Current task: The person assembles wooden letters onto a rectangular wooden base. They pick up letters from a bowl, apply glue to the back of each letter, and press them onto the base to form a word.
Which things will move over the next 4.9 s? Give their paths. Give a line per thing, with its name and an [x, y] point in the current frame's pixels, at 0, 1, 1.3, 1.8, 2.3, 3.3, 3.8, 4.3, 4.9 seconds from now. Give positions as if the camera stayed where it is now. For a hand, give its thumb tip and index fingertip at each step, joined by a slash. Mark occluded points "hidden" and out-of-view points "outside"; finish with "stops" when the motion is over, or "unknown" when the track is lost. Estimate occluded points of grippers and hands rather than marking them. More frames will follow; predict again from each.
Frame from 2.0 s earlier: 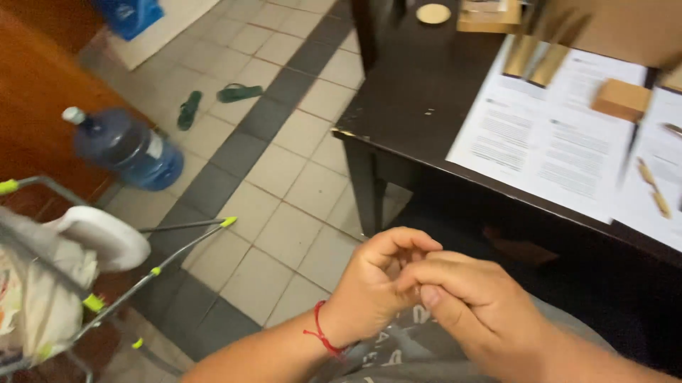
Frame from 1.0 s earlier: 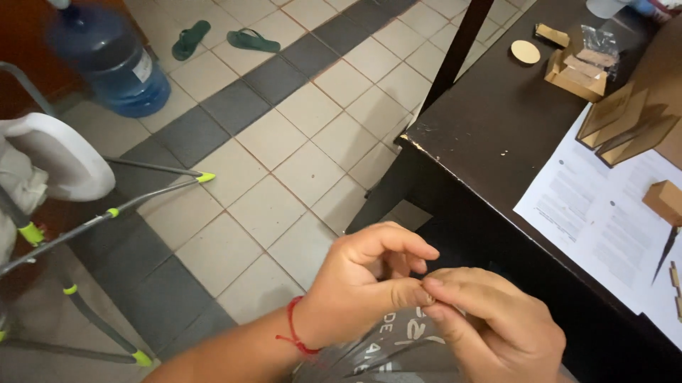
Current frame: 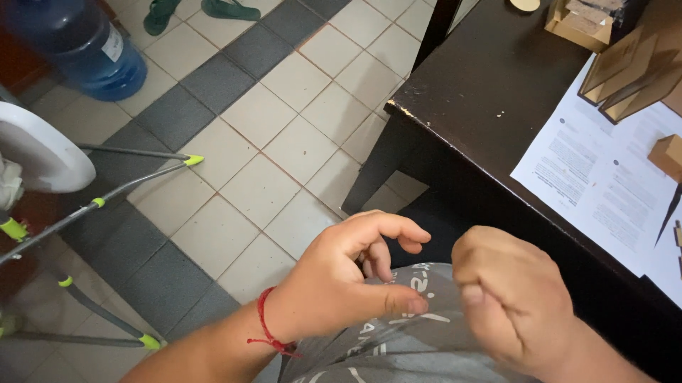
left hand: [424, 308]/[423, 241] [394, 263]/[396, 227] [407, 282]/[395, 224] [390, 283]/[384, 273] [409, 298]/[384, 237] [413, 319]/[387, 239] [416, 310]/[383, 235] [413, 300]/[396, 268] [417, 300]/[399, 260]
right hand: [470, 279]/[465, 295] [401, 279]/[403, 278] [447, 272]/[434, 276] [410, 292]/[397, 239] [412, 310]/[408, 303] [418, 322]/[414, 326] [470, 321]/[431, 317] [425, 302]/[423, 305] [461, 292]/[467, 302]

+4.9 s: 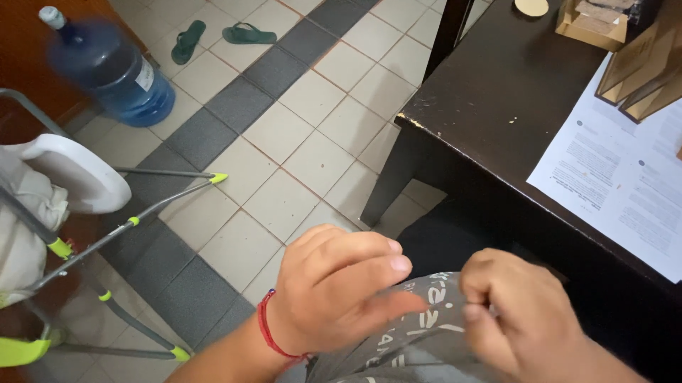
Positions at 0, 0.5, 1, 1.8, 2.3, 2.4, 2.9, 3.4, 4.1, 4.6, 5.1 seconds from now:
U-shaped wooden holder: [652, 94] [652, 94] [652, 94] [652, 94] [652, 94] [652, 94] [652, 94] [652, 94] [652, 94] [652, 94] [657, 80]
left hand: [422, 307]/[402, 268] [387, 306]/[386, 313] [385, 299]/[395, 298] [468, 275]/[459, 293] [492, 279]/[639, 287] [537, 321]/[657, 302] outside outside [489, 170]/[478, 195] outside outside
right hand: [469, 300]/[477, 310] [414, 324]/[386, 294] [427, 315]/[419, 303] outside/[566, 321] outside/[672, 262] outside/[651, 265] outside outside outside outside outside

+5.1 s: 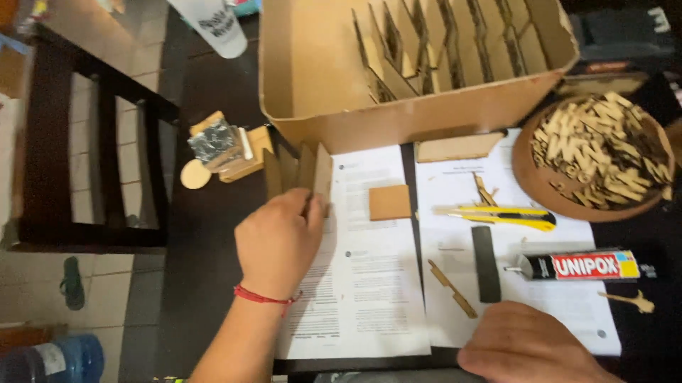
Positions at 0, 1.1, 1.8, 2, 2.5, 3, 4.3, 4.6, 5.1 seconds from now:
U-shaped wooden holder: [313, 176] [384, 347] outside outside outside outside [425, 305] stops
small wooden block: [390, 202] [387, 210] [413, 378] outside outside [406, 361] hidden hidden hidden
notched wooden stick: [452, 288] [452, 288] [452, 288] [452, 288] [452, 288] [452, 288] [452, 288] [445, 277] [477, 303]
left hand: [315, 199]/[306, 213] [338, 335]/[340, 340] outside outside outside [372, 375]/[380, 365] [444, 249]/[456, 246] [439, 243]/[447, 241] [444, 245]/[449, 256]
right hand: outside/[468, 358] [388, 233]/[392, 199] outside/[389, 351] outside/[396, 368] outside/[390, 380] outside/[425, 336] [484, 327]/[487, 309] [466, 304]/[477, 314] [505, 332]/[504, 324]

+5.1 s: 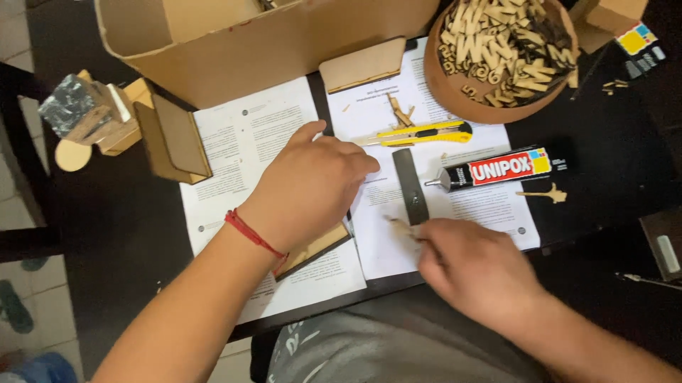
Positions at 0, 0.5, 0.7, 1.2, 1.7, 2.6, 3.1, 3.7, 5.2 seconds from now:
notched wooden stick: [403, 228] [435, 205] [432, 203] [429, 203] [427, 212] [467, 211] [461, 195] [465, 213] [449, 210]
left hand: [354, 174]/[364, 186] [397, 175]/[393, 192] [396, 176]/[395, 192] [394, 176]/[396, 191] [394, 174]/[397, 190] [410, 172]/[403, 185] [408, 170]/[418, 177] [407, 171]/[415, 178] [404, 172]/[412, 177]
right hand: [430, 249]/[428, 242] [459, 224]/[459, 213] [458, 226]/[452, 211] [469, 236]/[449, 208] [468, 242]/[448, 223] [493, 236]/[485, 228] [485, 202]/[483, 201] [489, 217]/[485, 215] [471, 236]/[463, 213]

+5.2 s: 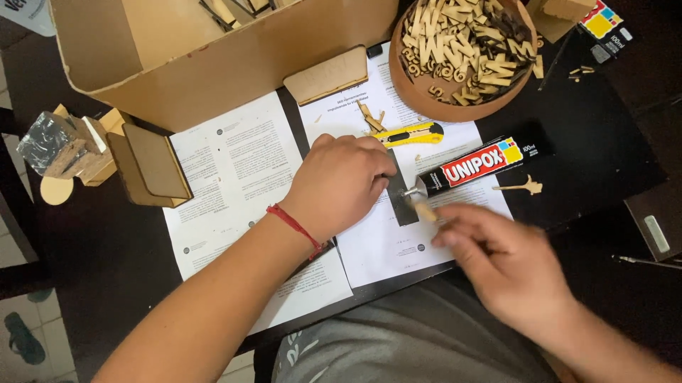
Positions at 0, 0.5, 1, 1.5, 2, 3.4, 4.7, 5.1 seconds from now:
notched wooden stick: [425, 212] [415, 215] [412, 211] [410, 209] [412, 219] [417, 218] [416, 210] [427, 189]
left hand: [379, 178]/[389, 182] [380, 177]/[388, 184] [379, 178]/[387, 184] [380, 180]/[385, 184] [366, 171]/[385, 181] [449, 182]/[431, 181] [446, 181]/[434, 175] [378, 145]/[376, 142]
right hand: [447, 236]/[438, 214] [435, 247]/[417, 244] [421, 245]/[410, 236] [423, 240]/[410, 234] [425, 257]/[414, 244] [443, 244]/[416, 238] [444, 238]/[417, 224] [459, 229]/[432, 206]

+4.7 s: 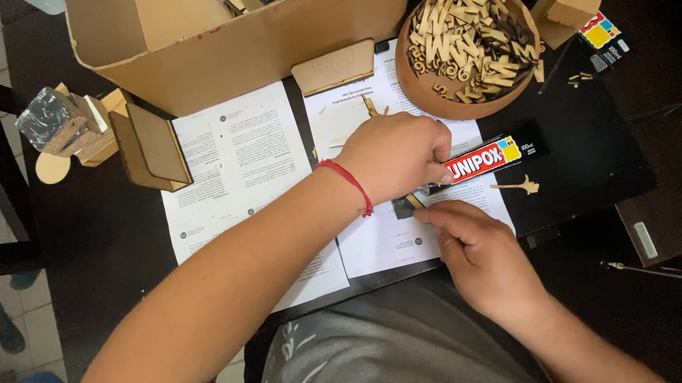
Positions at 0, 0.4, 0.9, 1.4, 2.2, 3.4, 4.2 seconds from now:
U-shaped wooden holder: [310, 238] [310, 238] [271, 237] [281, 238] [294, 238] stops
notched wooden stick: [417, 203] [429, 182] [432, 179] [423, 223] [526, 195] [591, 152] [584, 156]
left hand: [447, 176]/[435, 170] [387, 130]/[384, 129] [244, 268]/[232, 243] [268, 287]/[234, 220] [400, 99]/[387, 120] [263, 162]/[265, 167] [438, 76]/[432, 77]
right hand: [443, 231]/[416, 217] [459, 222]/[433, 198] [439, 217]/[440, 208] [434, 242]/[448, 225] [532, 213]/[509, 216] [596, 168]/[577, 164] [588, 173]/[573, 166]

